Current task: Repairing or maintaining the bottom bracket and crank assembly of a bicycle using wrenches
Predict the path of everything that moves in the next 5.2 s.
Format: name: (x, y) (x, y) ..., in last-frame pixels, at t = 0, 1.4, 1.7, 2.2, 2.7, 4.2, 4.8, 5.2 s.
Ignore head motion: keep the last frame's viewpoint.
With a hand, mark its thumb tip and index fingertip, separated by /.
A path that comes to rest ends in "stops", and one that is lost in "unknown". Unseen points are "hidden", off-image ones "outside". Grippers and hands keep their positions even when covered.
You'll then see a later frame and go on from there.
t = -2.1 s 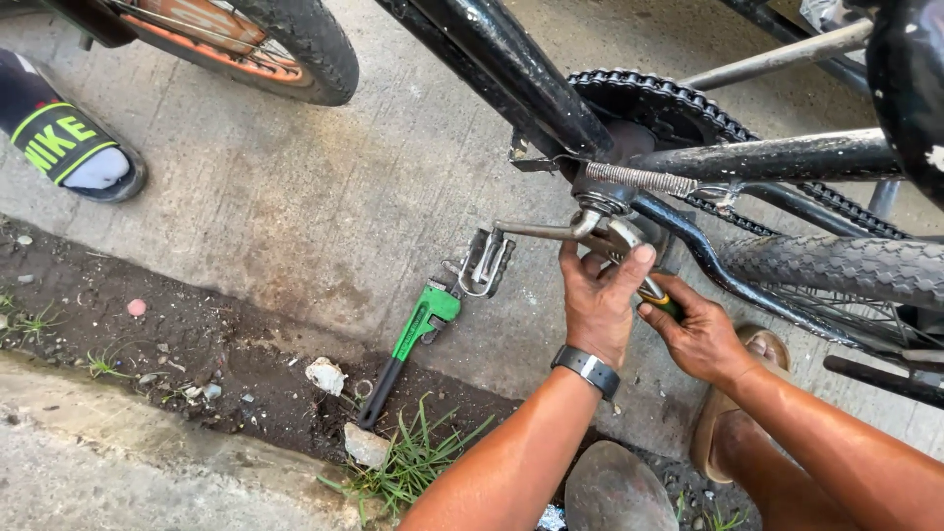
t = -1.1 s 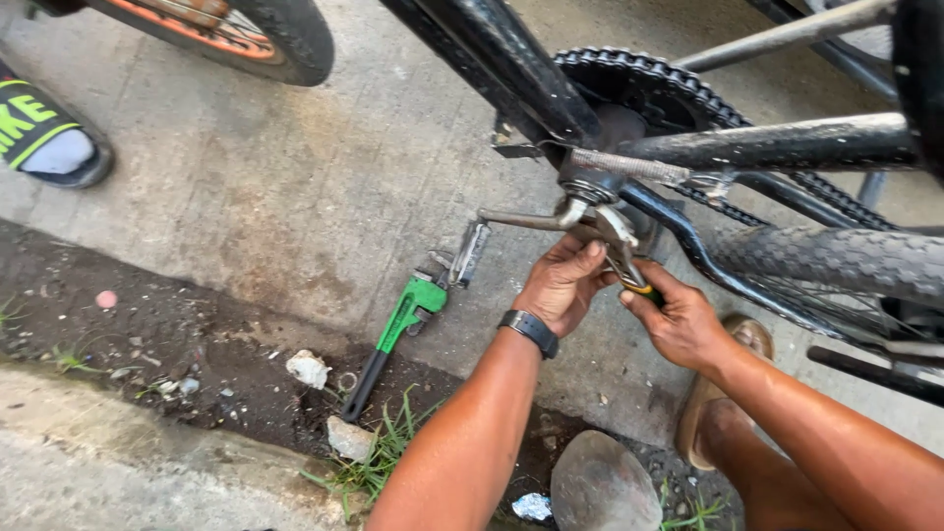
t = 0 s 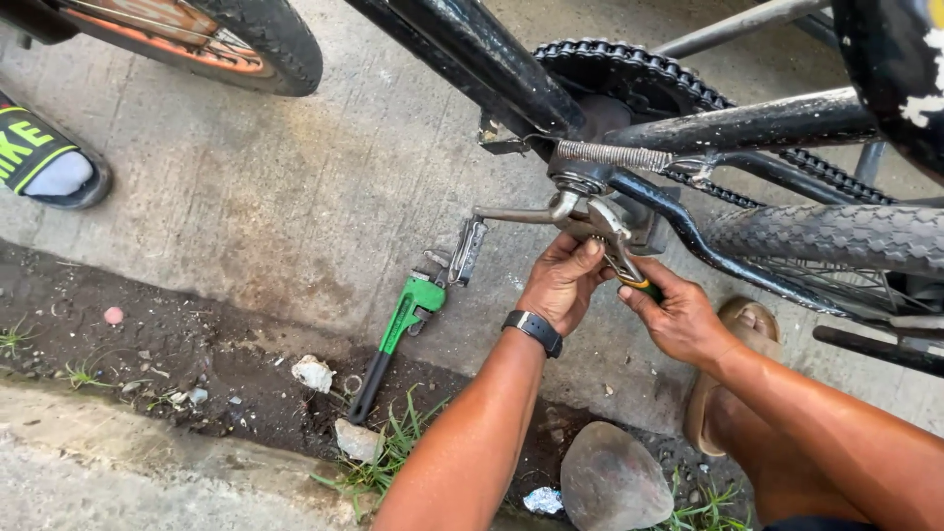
adjustable wrench with green and yellow handle: (622, 261) (620, 260) (617, 257) (618, 254) (621, 256) (618, 255) (640, 260) (659, 261)
left hand: (601, 246)/(596, 235) (601, 244)/(598, 230) (596, 247)/(596, 232) (597, 247)/(599, 233) (600, 244)/(601, 232) (444, 247)/(462, 257) stops
right hand: (622, 295)/(617, 267) (620, 289)/(616, 264) (615, 287)/(610, 262) (612, 283)/(610, 257) (613, 291)/(614, 280) (620, 296)/(628, 293) (664, 311)/(674, 311) (696, 323)/(721, 328)

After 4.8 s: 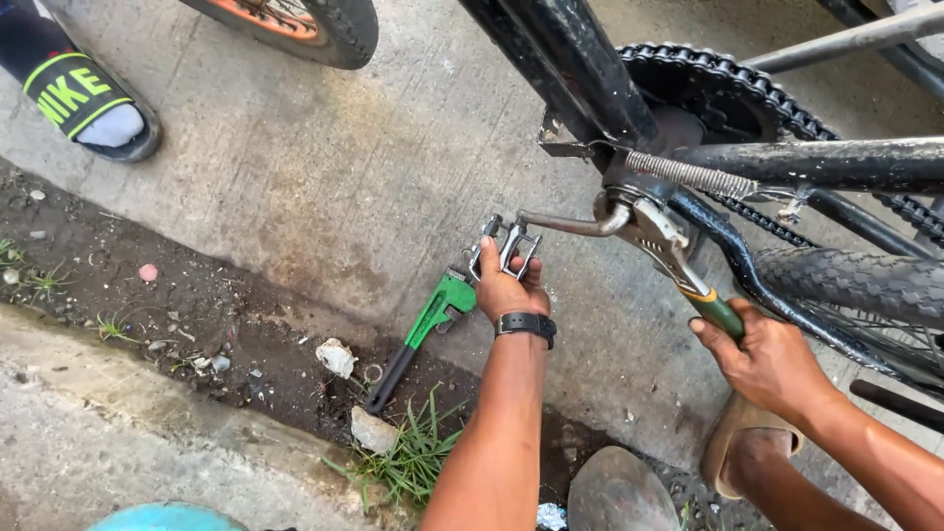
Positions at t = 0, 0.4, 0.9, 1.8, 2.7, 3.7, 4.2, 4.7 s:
adjustable wrench with green and yellow handle: (681, 274) (703, 277) (788, 353) (709, 388) (742, 404) (686, 284) (670, 262) (692, 275)
metal crank arm with pedal: (543, 221) (546, 218) (528, 205) (527, 195) (540, 188) (540, 203) stops
left hand: (478, 241)/(493, 244) (483, 239)/(494, 243) (454, 224)/(467, 228) (438, 216)/(456, 218) (529, 182)/(475, 146) (523, 209)/(487, 186) stops
right hand: (701, 329)/(710, 330) (735, 346)/(760, 354) (833, 445)/(847, 439) (763, 500)/(769, 496) (725, 518)/(727, 448) (688, 327)/(698, 314) (661, 289)/(669, 276) (708, 313)/(717, 304)

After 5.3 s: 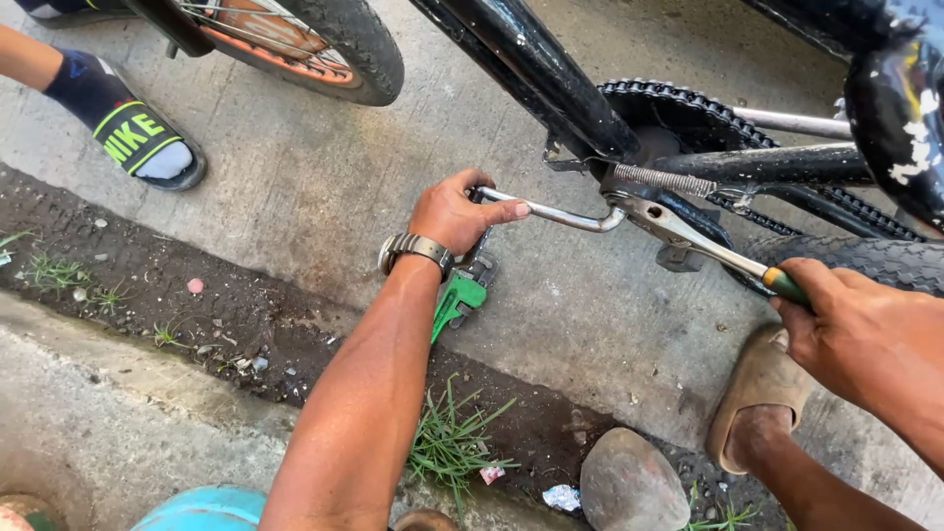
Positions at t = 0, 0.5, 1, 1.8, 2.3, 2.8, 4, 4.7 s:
adjustable wrench with green and yellow handle: (723, 255) (715, 250) (712, 254) (706, 258) (715, 258) (711, 256) (793, 397) (684, 402)
metal crank arm with pedal: (537, 209) (540, 213) (530, 208) (531, 214) (528, 205) (531, 205) (579, 202) (587, 204)
left hand: (524, 213)/(489, 191) (528, 214)/(486, 190) (508, 201)/(485, 207) (512, 206)/(465, 204) (494, 203)/(490, 194) (501, 196)/(485, 201) (551, 189)/(528, 193) (561, 193)/(540, 191)
right hand: (792, 289)/(795, 268) (788, 279)/(794, 266) (774, 302)/(805, 295) (748, 285)/(776, 274) (750, 281)/(787, 278) (745, 281)/(780, 279) (801, 442)/(838, 470) (739, 456)/(759, 445)

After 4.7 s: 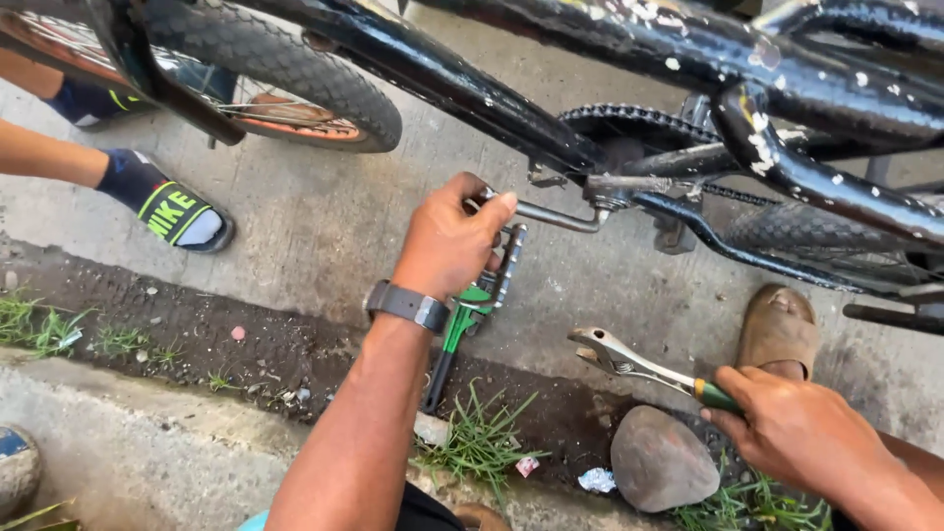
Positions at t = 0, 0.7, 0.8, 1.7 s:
adjustable wrench with green and yellow handle: (664, 376) (699, 470) (704, 482) (661, 477)
metal crank arm with pedal: (531, 212) (669, 256) (665, 256) (570, 248)
left hand: (505, 207)/(492, 207) (749, 292)/(698, 297) (712, 294)/(677, 302) (555, 288)/(548, 279)
right hand: (719, 418)/(736, 405) (740, 487)/(740, 472) (744, 487)/(741, 474) (725, 511)/(727, 492)

